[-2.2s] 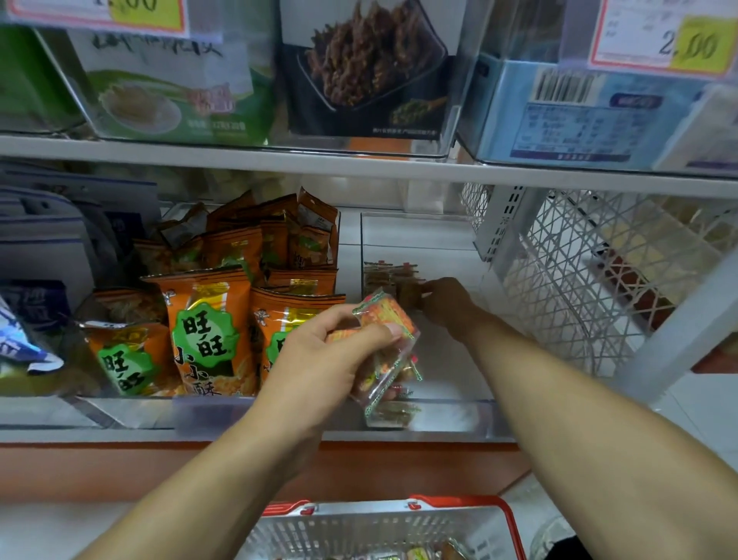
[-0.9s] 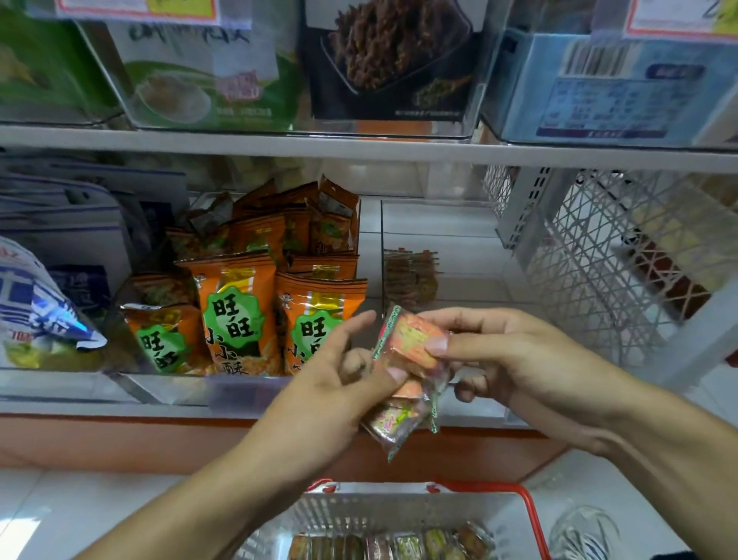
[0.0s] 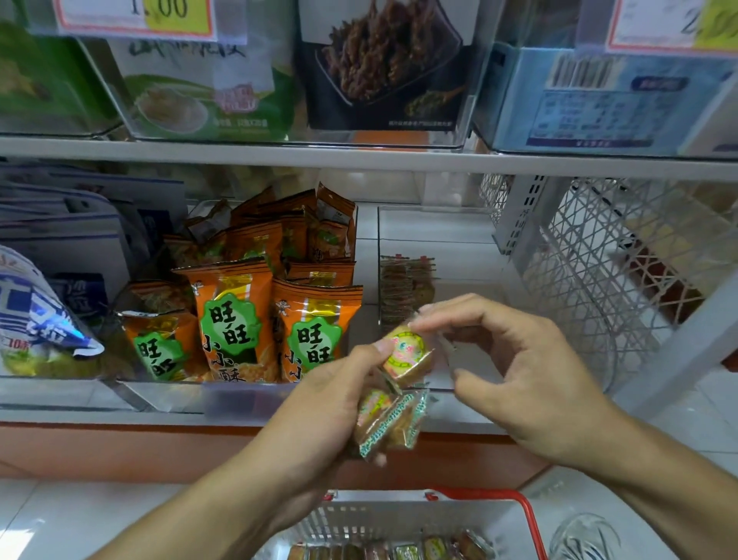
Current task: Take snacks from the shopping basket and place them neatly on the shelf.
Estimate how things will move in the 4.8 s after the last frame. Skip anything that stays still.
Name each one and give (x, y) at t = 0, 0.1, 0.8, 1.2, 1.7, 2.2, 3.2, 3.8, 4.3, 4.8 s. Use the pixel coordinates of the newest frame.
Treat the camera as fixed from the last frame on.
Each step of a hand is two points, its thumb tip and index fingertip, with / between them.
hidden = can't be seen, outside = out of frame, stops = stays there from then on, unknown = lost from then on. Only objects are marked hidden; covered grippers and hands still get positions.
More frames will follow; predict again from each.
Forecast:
handful of small wrapped snacks: (394, 398) (396, 386) (397, 424) (390, 390) (397, 410) (423, 415) (406, 401) (401, 367) (424, 363) (407, 351)
small clear-wrapped snack packet: (407, 352) (411, 346) (441, 311) (431, 311) (438, 372) (448, 301) hidden hidden hidden hidden
left hand: (401, 345)/(420, 370) (396, 344)/(413, 371) (415, 366)/(403, 351) (397, 343)/(406, 325) (413, 362)/(419, 370) (428, 360)/(379, 321) (381, 368)/(379, 335) (381, 353)/(366, 318) (412, 374)/(388, 341) (393, 364)/(378, 334)
right hand: (445, 372)/(416, 330) (458, 350)/(435, 297) (443, 331)/(431, 288) (431, 315)/(412, 303) (439, 391)/(406, 323) (433, 325)/(443, 297) (392, 280)/(401, 300) (414, 375)/(398, 356) (426, 381)/(411, 327) (452, 333)/(454, 311)

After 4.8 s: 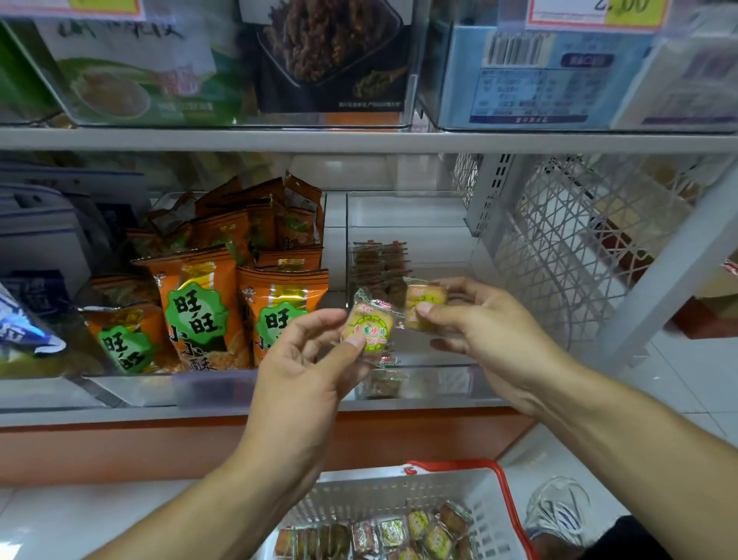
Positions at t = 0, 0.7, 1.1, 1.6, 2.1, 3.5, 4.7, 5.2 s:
handful of small wrapped snacks: (371, 329) (427, 288) (400, 296) (402, 293) (405, 300) hidden hidden hidden
handful of small wrapped snacks: hidden hidden hidden hidden hidden outside (348, 381) (356, 360)
left hand: (357, 342)/(343, 315) (411, 371)/(393, 312) unknown
right hand: (417, 311)/(418, 290) (420, 307)/(429, 279) (393, 304)/(411, 266) (401, 293)/(402, 271) (410, 305)/(413, 269) outside (377, 349)/(357, 328) (436, 325)/(413, 313)

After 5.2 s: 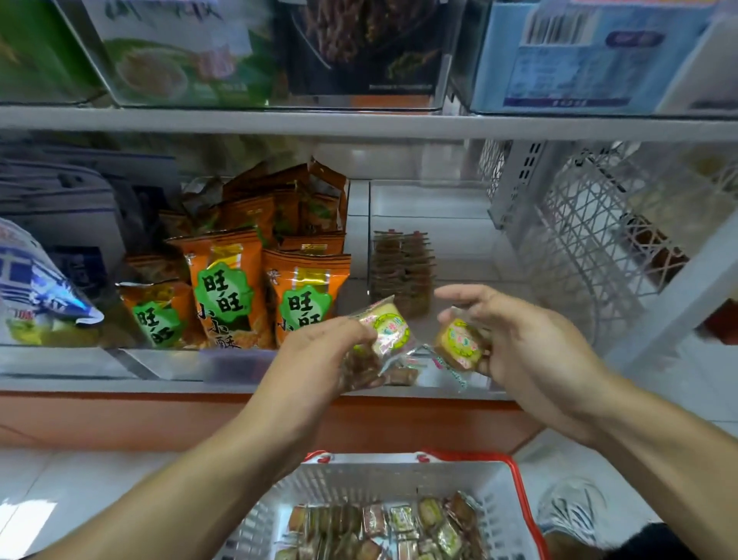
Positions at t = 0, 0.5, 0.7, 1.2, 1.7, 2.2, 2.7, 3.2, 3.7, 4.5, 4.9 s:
handful of small wrapped snacks: (376, 344) (379, 349) (385, 346) (367, 335) (393, 354) (383, 346) (390, 336) (407, 341) (429, 316) hidden hidden
small clear-wrapped snack packet: (461, 343) (428, 336) (430, 325) (419, 317) (431, 298) hidden hidden hidden hidden hidden hidden
left hand: (374, 333)/(390, 343) (376, 338)/(399, 344) (379, 332)/(397, 340) (376, 322)/(380, 294) (395, 343)/(371, 296) (395, 341)/(357, 288) (369, 350)/(356, 289) (366, 348)/(377, 290) (406, 361)/(378, 291) (400, 402)/(385, 343) outside
right hand: (457, 313)/(433, 301) (426, 345)/(426, 281) (430, 330)/(432, 313) (418, 324)/(401, 306) (434, 308)/(433, 285) (404, 277)/(412, 261) (436, 341)/(427, 300) (417, 346)/(393, 316) (428, 320)/(435, 289) (432, 309)/(419, 290) outside

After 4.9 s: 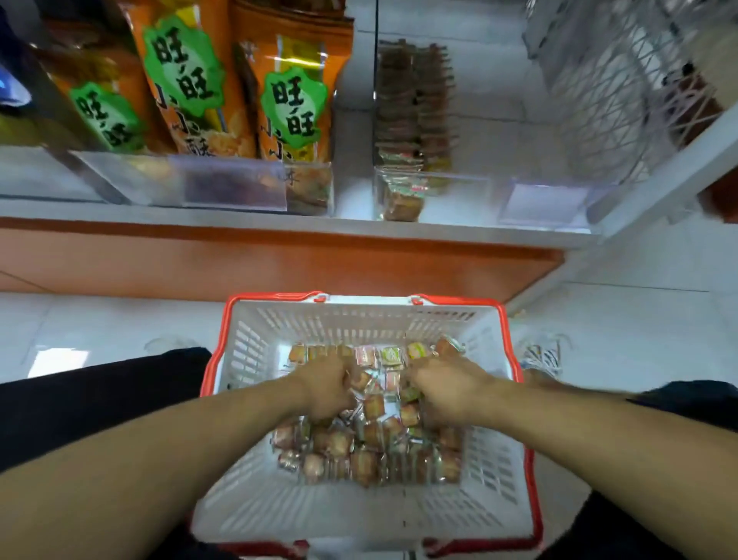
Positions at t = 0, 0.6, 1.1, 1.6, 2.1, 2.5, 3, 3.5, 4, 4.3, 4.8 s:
handful of small wrapped snacks: hidden (378, 456) (380, 457) (374, 407) (387, 262) (391, 201) (384, 205) (386, 206) (395, 218) (392, 206) (378, 196)
small clear-wrapped snack packet: hidden hidden hidden hidden hidden hidden hidden hidden (433, 175) (434, 145) (440, 120)
left hand: (354, 397)/(355, 386) (366, 467)/(388, 432) (373, 485)/(377, 451) (369, 393)/(345, 404) (395, 232)/(402, 268) (357, 93)/(417, 163) (381, 140)/(408, 164) (392, 143)/(414, 181) (397, 171)/(434, 207) (362, 130)/(412, 162) (389, 154)/(410, 155)
right hand: (425, 401)/(409, 391) (396, 465)/(378, 441) (391, 455)/(389, 448) (416, 404)/(394, 401) (441, 214)/(409, 187) (414, 166)/(390, 142) (415, 206)/(397, 108) (456, 208)/(384, 116) (427, 191)/(406, 141) (433, 153)/(415, 136) (442, 113)/(410, 148)

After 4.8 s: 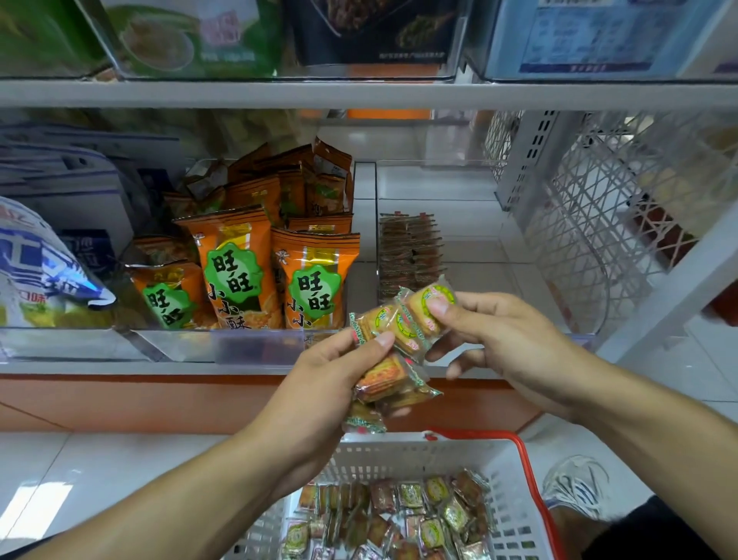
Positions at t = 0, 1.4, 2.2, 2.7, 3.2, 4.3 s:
handful of small wrapped snacks: (386, 369) (394, 373) (400, 373) (398, 370) (402, 377) (401, 381)
small clear-wrapped snack packet: (431, 307) (471, 291) (444, 325) (441, 335) hidden hidden
small clear-wrapped snack packet: hidden hidden hidden hidden (399, 330) (415, 341)
left hand: (393, 338)/(410, 331) (397, 341)/(412, 343) (402, 340)/(414, 341) (401, 341)/(413, 343) (406, 339)/(421, 335) (405, 317)/(430, 328)
right hand: (432, 306)/(410, 325) (472, 297)/(459, 279) (450, 331)/(456, 308) (466, 320)/(464, 315) (415, 338)/(406, 320) (448, 357)/(414, 327)

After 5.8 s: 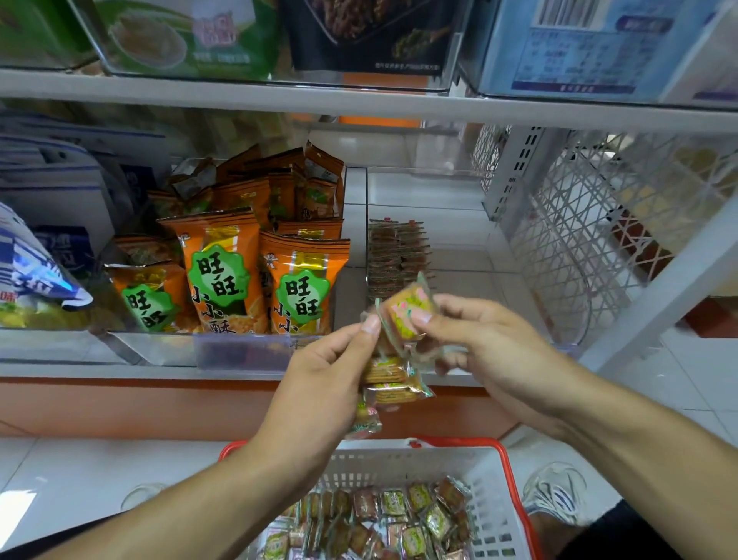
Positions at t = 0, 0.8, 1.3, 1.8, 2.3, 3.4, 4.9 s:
handful of small wrapped snacks: (386, 383) (388, 390) (387, 388) (389, 388) (381, 383) (359, 398) (427, 350)
small clear-wrapped snack packet: (409, 314) (428, 334) (426, 335) (426, 332) (425, 332) hidden hidden
small clear-wrapped snack packet: hidden hidden hidden hidden hidden (397, 326) (440, 235)
left hand: (378, 319)/(402, 324) (384, 335)/(368, 308) (388, 335)/(370, 308) (401, 346)/(377, 314) (383, 347)/(375, 313) (384, 321)/(392, 315) (442, 313)/(432, 290)
right hand: (411, 316)/(391, 322) (435, 333)/(431, 322) (442, 341)/(435, 329) (441, 329)/(437, 333) (432, 318)/(442, 305) (426, 366)/(414, 311) (436, 238)/(453, 222)

